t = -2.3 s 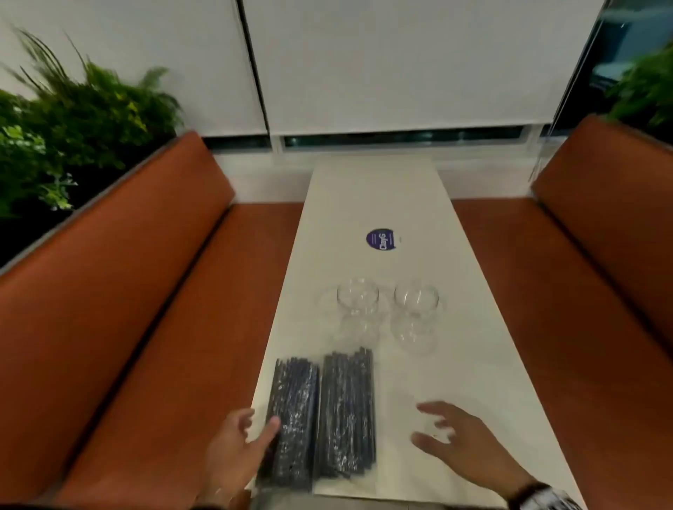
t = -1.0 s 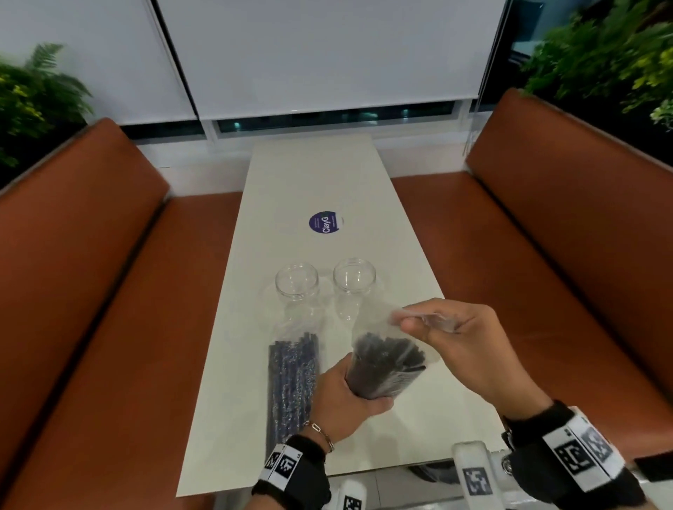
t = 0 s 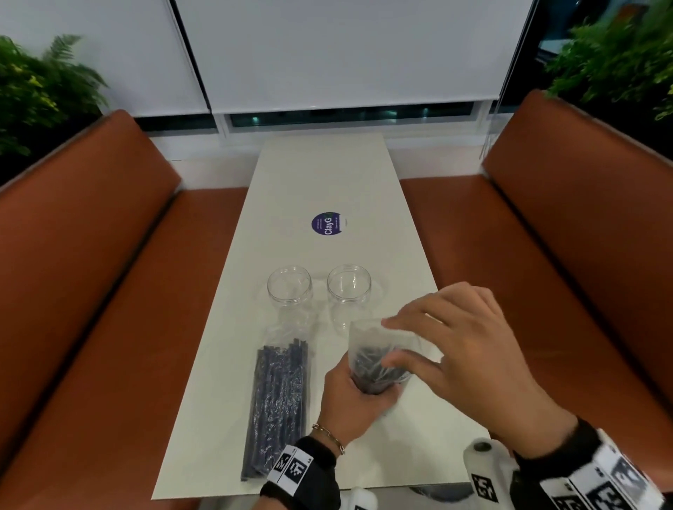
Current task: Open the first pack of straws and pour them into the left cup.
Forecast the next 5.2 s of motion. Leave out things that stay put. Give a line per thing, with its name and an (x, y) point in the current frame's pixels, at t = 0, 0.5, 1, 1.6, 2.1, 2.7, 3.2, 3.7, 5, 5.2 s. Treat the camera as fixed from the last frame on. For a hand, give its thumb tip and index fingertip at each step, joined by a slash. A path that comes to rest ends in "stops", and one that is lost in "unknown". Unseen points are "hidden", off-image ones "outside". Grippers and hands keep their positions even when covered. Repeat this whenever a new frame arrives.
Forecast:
narrow clear plastic bag: (376, 360) (375, 355) (312, 301) (190, 305) (213, 249) (238, 232) (247, 221) (243, 225) (252, 220) (251, 220)
bundle of thin black straws: (375, 368) (376, 368) (332, 321) (203, 308) (226, 258) (254, 242) (263, 232) (261, 240) (275, 275) (275, 275)
left hand: (394, 389)/(383, 361) (400, 391)/(376, 358) (363, 350)/(304, 308) (190, 337)/(194, 298) (201, 268)/(212, 243) (222, 229)/(238, 199) (245, 209)/(259, 165) (246, 176)/(254, 171) (262, 170)/(256, 168) (262, 161)/(254, 167)
right hand: (383, 356)/(387, 324) (392, 368)/(400, 363) (286, 259)/(288, 255) (276, 318)/(237, 236) (258, 293)/(276, 264) (272, 289)/(283, 278) (260, 290)/(279, 272) (258, 294)/(276, 271) (252, 295)/(281, 269) (252, 296)/(286, 264)

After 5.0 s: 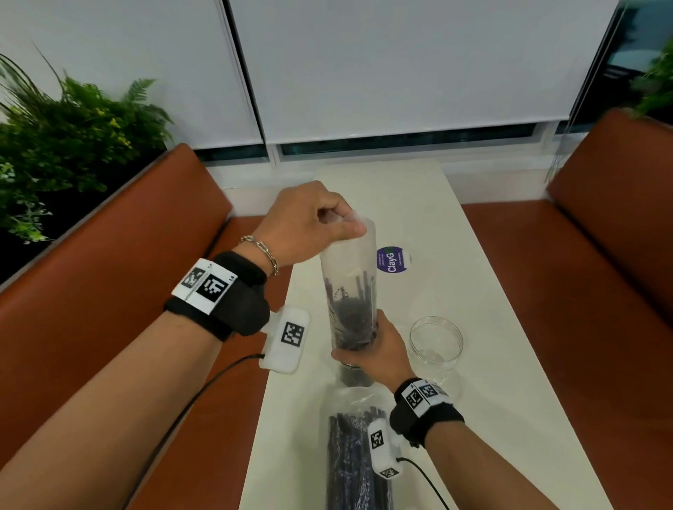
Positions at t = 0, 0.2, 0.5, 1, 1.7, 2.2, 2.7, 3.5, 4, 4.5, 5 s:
narrow clear plastic bag: (351, 282) (350, 283) (352, 281) (349, 278) (338, 268) (341, 269) (344, 276) (349, 282) (354, 305) (339, 262) (291, 196)
left hand: (363, 225)/(352, 221) (363, 215)/(351, 220) (378, 219)/(368, 220) (368, 192)/(356, 197) (342, 267)/(337, 251) (337, 250)/(333, 250) (343, 267)/(334, 272) (347, 300)/(335, 290) (344, 305)/(324, 312) (330, 244)/(334, 250) (271, 184)/(275, 189)
right hand: (332, 355)/(359, 321) (331, 355)/(362, 315) (331, 356)/(368, 311) (333, 356)/(368, 311) (335, 348)/(365, 317) (337, 348)/(366, 320) (338, 347)/(367, 320) (338, 346)/(365, 321) (337, 346)/(364, 323) (338, 347)/(365, 322) (333, 346)/(365, 313)

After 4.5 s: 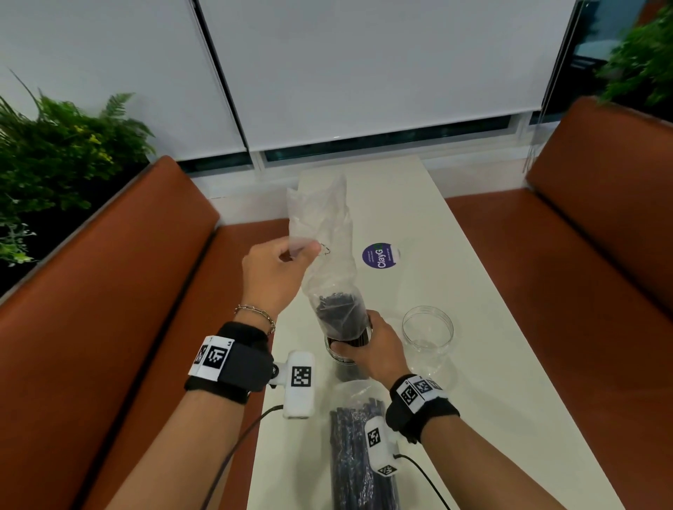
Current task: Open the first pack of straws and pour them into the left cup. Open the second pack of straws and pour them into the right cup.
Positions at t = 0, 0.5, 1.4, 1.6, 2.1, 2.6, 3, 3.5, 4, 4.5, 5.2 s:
narrow clear plastic bag: (327, 258) (277, 197) (246, 410) (252, 430) (334, 439) (351, 467) (254, 493) (306, 477) (314, 475) stops
wide clear zip bag: (359, 452) (359, 452) (359, 452) (359, 452) (359, 452) (359, 452) (359, 452) (391, 480) (447, 459) (471, 446) (464, 452)
bundle of thick black straws: (359, 460) (359, 460) (359, 460) (359, 460) (359, 460) (359, 460) (359, 460) (392, 485) (457, 490) (479, 467) (470, 469)
left hand: (317, 242)/(321, 247) (255, 186)/(259, 191) (216, 441)/(223, 433) (220, 486)/(229, 467) (218, 468)/(252, 448) (234, 493)/outside outside outside (444, 483)/(434, 435) (471, 444)/(445, 401) (608, 491)/(562, 411)
right hand: (333, 343)/(358, 317) (328, 342)/(357, 308) (311, 381)/(319, 349) (324, 405)/(331, 368) (365, 385)/(356, 394) (395, 380)/(397, 403) (363, 457)/(398, 421) (400, 500)/(412, 493) outside/(454, 482) (541, 500)/(514, 443) (576, 437)/(568, 429)

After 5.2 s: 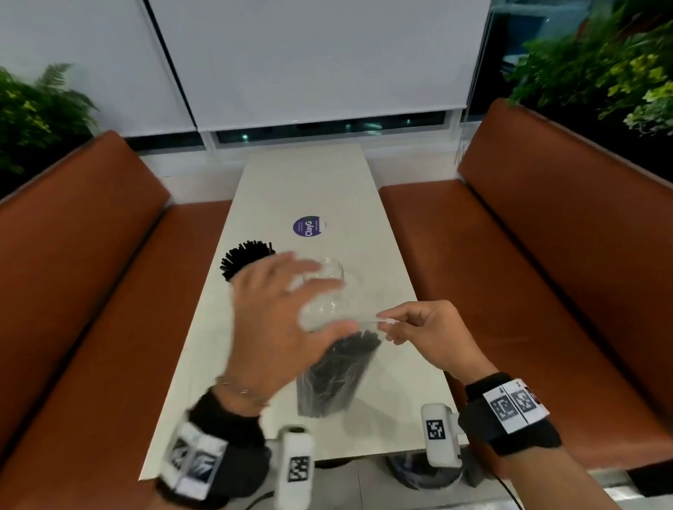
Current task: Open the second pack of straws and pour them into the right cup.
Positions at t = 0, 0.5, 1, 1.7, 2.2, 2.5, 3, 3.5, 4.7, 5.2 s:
wide clear zip bag: (336, 363) (332, 368) (310, 357) (339, 333) (331, 357) (321, 349) (326, 354) (327, 355) (303, 357) (307, 357)
bundle of thick black straws: (339, 373) (339, 377) (325, 371) (346, 331) (349, 341) (345, 335) (348, 341) (351, 344) (335, 334) (329, 333)
left hand: (358, 327)/(341, 282) (343, 324)/(350, 321) (267, 364)/(248, 303) (367, 367)/(351, 335) (360, 384)/(355, 360) (352, 379)/(349, 369) (348, 387)/(341, 364) (348, 387)/(340, 368) unknown
right hand: (385, 323)/(381, 319) (379, 331)/(387, 335) (374, 362)/(375, 318) (326, 375)/(338, 346) (321, 378)/(324, 361) (340, 328)/(340, 328) (369, 344)/(350, 336) (368, 325)/(353, 302) (298, 367)/(331, 327) (319, 348)/(349, 303)

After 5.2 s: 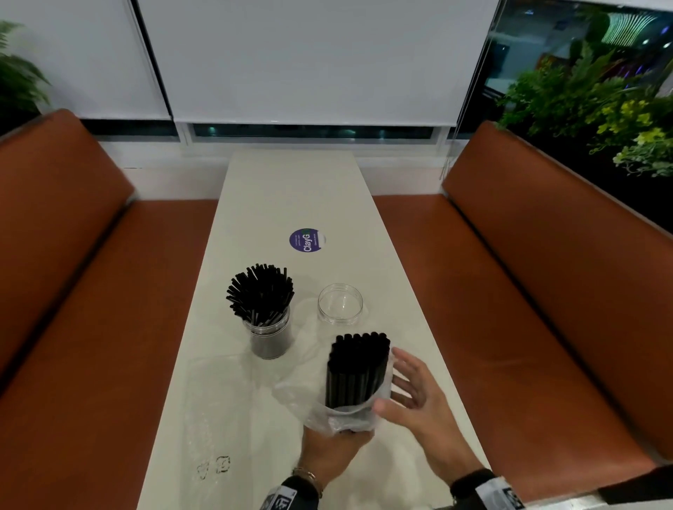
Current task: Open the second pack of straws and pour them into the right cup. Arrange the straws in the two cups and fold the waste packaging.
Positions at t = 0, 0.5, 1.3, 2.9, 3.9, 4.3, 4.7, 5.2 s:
wide clear zip bag: (331, 405) (251, 374) (313, 352) (381, 330) (341, 248) (311, 330) (282, 412) outside
bundle of thick black straws: (355, 376) (287, 347) (345, 360) (399, 342) (383, 341) (375, 310) stops
clear glass cup: (340, 312) (340, 312) (374, 357) hidden (379, 369) (370, 339) stops
left hand: (375, 434)/(360, 403) (291, 421)/(263, 412) (286, 394)/(294, 370) (382, 312)/(384, 286) (427, 176)/(444, 116) unknown
right hand: (371, 412)/(391, 350) (331, 333)/(344, 271) (358, 384)/(366, 315) (365, 380)/(365, 350) (359, 375)/(381, 330) (362, 350)/(388, 305) (354, 453)/(347, 403) (310, 367)/(298, 389)

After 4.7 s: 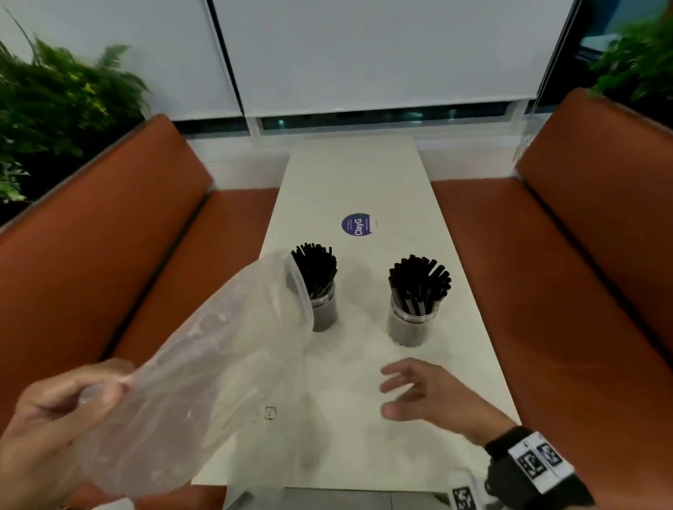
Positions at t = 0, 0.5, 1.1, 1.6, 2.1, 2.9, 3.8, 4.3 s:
bundle of thin black straws: (316, 277) (316, 277) (316, 277) (316, 277) (316, 277) (316, 277) (316, 277) (300, 276)
wide clear zip bag: (318, 372) (288, 454) (323, 443) (284, 419) (257, 393) stops
bundle of thick black straws: (417, 290) (417, 290) (417, 290) (417, 290) (417, 290) (382, 267) (369, 261) (369, 261)
clear glass cup: (411, 321) (411, 321) (411, 321) (411, 321) (407, 322) (388, 306) (370, 288) (370, 288)
right hand: (381, 418)/(381, 375) (344, 335)/(331, 353) (384, 420)/(380, 437) (361, 369)/(379, 361) (387, 309)/(460, 275) (364, 275)/(381, 244) (340, 292)/(345, 221) (278, 298)/(286, 239)

